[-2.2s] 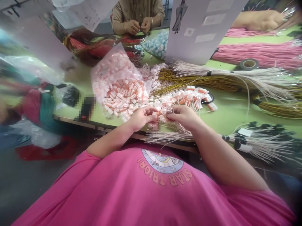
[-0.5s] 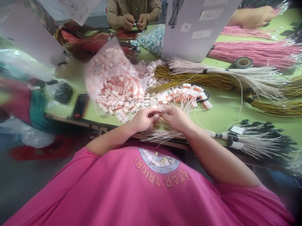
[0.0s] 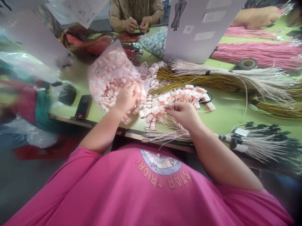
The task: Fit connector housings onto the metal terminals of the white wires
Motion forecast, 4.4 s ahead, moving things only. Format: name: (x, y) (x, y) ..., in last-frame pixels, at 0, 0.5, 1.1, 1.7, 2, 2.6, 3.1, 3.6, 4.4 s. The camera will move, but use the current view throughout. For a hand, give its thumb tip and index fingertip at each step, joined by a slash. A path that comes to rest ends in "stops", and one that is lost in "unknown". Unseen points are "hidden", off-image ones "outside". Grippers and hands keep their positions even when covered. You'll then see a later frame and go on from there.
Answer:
white and orange connector housing: hidden (149, 108) (156, 112) (156, 114) (155, 114) (159, 116) (160, 112) hidden hidden
left hand: (140, 94)/(140, 90) (150, 108)/(151, 105) (159, 114)/(158, 109) (160, 116)/(159, 111) (160, 117)/(158, 112) (164, 119)/(163, 116) (160, 113)/(162, 109) (140, 100)/(141, 96) (165, 115)/(164, 110)
right hand: (167, 111)/(169, 113) (168, 114)/(169, 116) (165, 115)/(165, 119) (167, 115)/(172, 118) (166, 115)/(171, 118) (165, 116)/(166, 118) (165, 112)/(171, 117) (169, 111)/(170, 114) (168, 114)/(173, 118)

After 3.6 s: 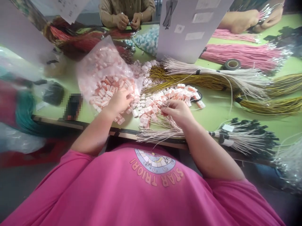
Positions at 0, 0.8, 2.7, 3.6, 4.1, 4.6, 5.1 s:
white and orange connector housing: hidden hidden hidden (132, 105) (146, 113) (148, 113) (151, 115)
left hand: (133, 99)/(134, 95) (158, 114)/(157, 109) (130, 103)/(131, 99) (133, 108)/(134, 103) (152, 118)/(152, 111) (152, 116)/(150, 112) (157, 118)/(156, 113)

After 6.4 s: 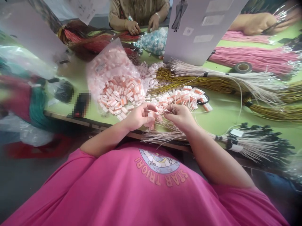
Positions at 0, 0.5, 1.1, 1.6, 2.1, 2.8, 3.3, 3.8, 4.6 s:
white and orange connector housing: (151, 114) (156, 112) (157, 112) (158, 113) hidden hidden hidden hidden hidden
left hand: (156, 119)/(155, 112) (161, 115)/(157, 111) (159, 116)/(159, 110) (162, 117)/(162, 113) (124, 101)/(122, 101) (156, 117)/(153, 109) (157, 115)/(156, 110) (156, 116)/(156, 110) (131, 102)/(132, 98)
right hand: (165, 115)/(167, 116) (163, 113)/(167, 118) (163, 112)/(169, 117) (162, 113)/(164, 117) (165, 111)/(165, 113) (164, 114)/(165, 118) (164, 113)/(162, 117) (163, 114)/(162, 119) (170, 104)/(172, 111)

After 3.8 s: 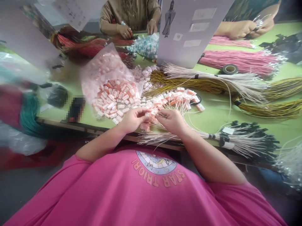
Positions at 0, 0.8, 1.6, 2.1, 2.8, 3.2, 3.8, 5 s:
white and orange connector housing: hidden hidden (146, 117) (150, 116) (149, 117) (152, 119) hidden hidden
left hand: (151, 118)/(151, 112) (127, 106)/(127, 102) (147, 122)/(149, 120) (151, 120)/(151, 114) (153, 119)/(151, 115) (157, 122)/(156, 118) (127, 111)/(128, 109) (156, 116)/(155, 112)
right hand: (157, 117)/(157, 121) (164, 106)/(166, 113) (159, 117)/(159, 118) (157, 117)/(157, 120) (158, 117)/(158, 120) (156, 118)/(158, 121) (163, 112)/(164, 112) (161, 116)/(165, 119)

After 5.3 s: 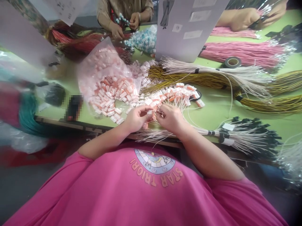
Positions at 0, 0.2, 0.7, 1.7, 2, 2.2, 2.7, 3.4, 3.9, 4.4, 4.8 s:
white and orange connector housing: (151, 112) (151, 111) (151, 111) (147, 106) hidden hidden hidden hidden hidden hidden hidden
white and orange connector housing: hidden hidden hidden hidden hidden (130, 106) (144, 116) (148, 117) (148, 117) hidden hidden
left hand: (154, 114)/(154, 110) (154, 114)/(154, 110) (153, 114)/(153, 109) (145, 110)/(146, 105) (130, 111)/(129, 110) (131, 110)/(133, 107) (150, 122)/(149, 110) (153, 121)/(151, 115) (153, 121)/(152, 115) (118, 110)/(123, 109) (121, 112)/(123, 111)
right hand: (159, 113)/(163, 117) (159, 113)/(162, 117) (157, 113)/(161, 117) (159, 109)/(161, 113) (160, 108)/(158, 107) (161, 109)/(159, 109) (156, 114)/(154, 114) (155, 117)/(153, 119) (152, 117)/(152, 120) (159, 111)/(158, 108) (158, 112)/(157, 115)

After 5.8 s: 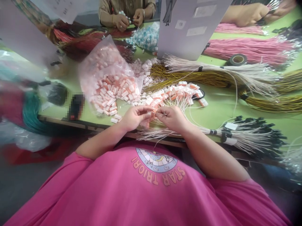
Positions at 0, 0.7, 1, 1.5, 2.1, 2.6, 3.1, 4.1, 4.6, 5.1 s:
white and orange connector housing: hidden hidden hidden hidden (139, 113) (147, 111) (150, 113) (153, 112) (159, 98) hidden
left hand: (153, 116)/(153, 111) (157, 115)/(158, 113) (156, 116)/(159, 114) (119, 116)/(121, 115) (145, 116)/(143, 109) (150, 114)/(149, 109) (151, 115)/(152, 110) (155, 116)/(156, 111) (159, 102)/(164, 97) (123, 116)/(125, 112)
right hand: (157, 114)/(155, 118) (158, 114)/(161, 118) (157, 115)/(163, 118) (165, 105)/(167, 110) (158, 115)/(156, 116) (156, 116)/(153, 116) (157, 117)/(154, 118) (157, 113)/(156, 117) (167, 102)/(164, 104) (158, 114)/(157, 113)

